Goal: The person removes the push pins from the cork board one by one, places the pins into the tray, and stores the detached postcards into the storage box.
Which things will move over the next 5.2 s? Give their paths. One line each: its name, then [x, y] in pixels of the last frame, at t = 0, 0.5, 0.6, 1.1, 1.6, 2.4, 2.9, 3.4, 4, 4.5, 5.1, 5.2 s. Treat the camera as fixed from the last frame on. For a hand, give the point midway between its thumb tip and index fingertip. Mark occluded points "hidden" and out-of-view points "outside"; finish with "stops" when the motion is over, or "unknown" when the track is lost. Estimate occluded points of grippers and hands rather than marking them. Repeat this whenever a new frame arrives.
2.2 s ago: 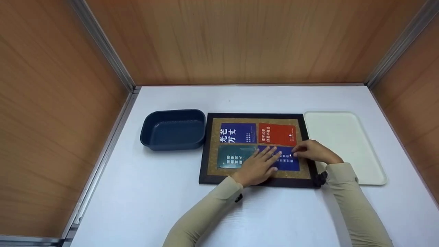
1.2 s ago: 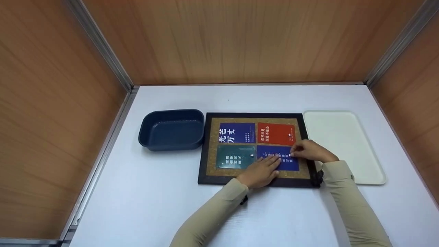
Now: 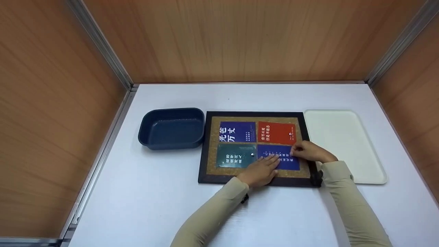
small metal push pin: [291, 154] [291, 155] [291, 155] [291, 155] [291, 155] [291, 155] [291, 154] [291, 154] [292, 152] [295, 148] [304, 139] [307, 138]
right hand: [289, 155] [289, 155] [290, 154] [290, 155] [289, 155] [289, 154] [290, 154] [289, 153] [290, 151] [294, 148] [303, 139] [305, 137]

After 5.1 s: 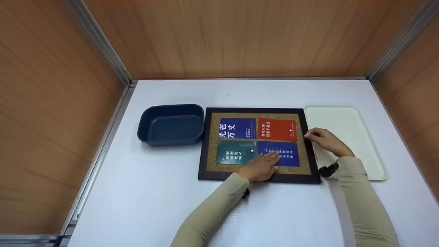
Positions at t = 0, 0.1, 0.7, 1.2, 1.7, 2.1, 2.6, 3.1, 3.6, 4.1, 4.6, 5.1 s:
small metal push pin: [305, 136] [307, 134] [320, 130] [330, 130] [337, 131] [340, 132] [340, 134] [341, 136] stops
right hand: [303, 136] [306, 134] [319, 129] [329, 129] [336, 132] [337, 133] [339, 135] [339, 136] stops

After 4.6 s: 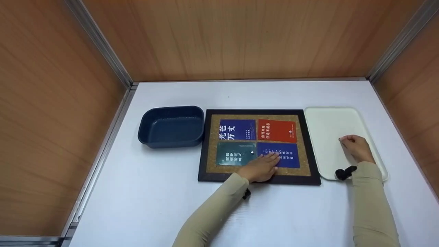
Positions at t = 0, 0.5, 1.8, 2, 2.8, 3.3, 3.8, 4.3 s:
right hand: [338, 140] [338, 140] [339, 140] [340, 139] [341, 137] [339, 136] [328, 134] [314, 138]

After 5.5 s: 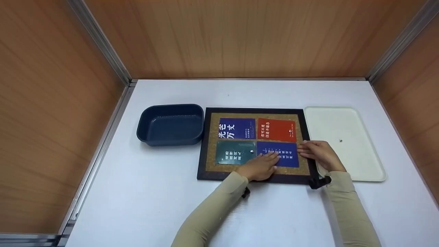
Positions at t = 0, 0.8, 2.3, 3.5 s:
right hand: [299, 143] [298, 143] [290, 150] [290, 151]

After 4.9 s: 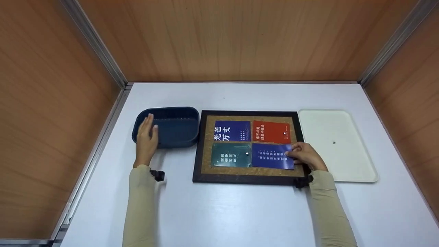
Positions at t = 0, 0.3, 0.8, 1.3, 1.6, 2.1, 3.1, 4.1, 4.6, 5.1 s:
blue postcard with lines of small white text: [273, 156] [272, 156] [273, 156] [273, 156] [273, 156] [273, 156] [273, 156] [272, 151] [263, 142] [251, 135]
left hand: [151, 120] [139, 120] [127, 125] [131, 130] [130, 132] stops
right hand: [285, 153] [285, 153] [286, 153] [285, 152] [286, 152] [285, 152] [286, 153] [285, 147] [278, 138] [267, 131]

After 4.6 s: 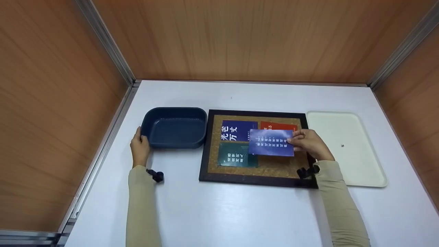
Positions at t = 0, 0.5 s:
blue postcard with lines of small white text: [271, 143] [259, 135]
right hand: [286, 140] [275, 131]

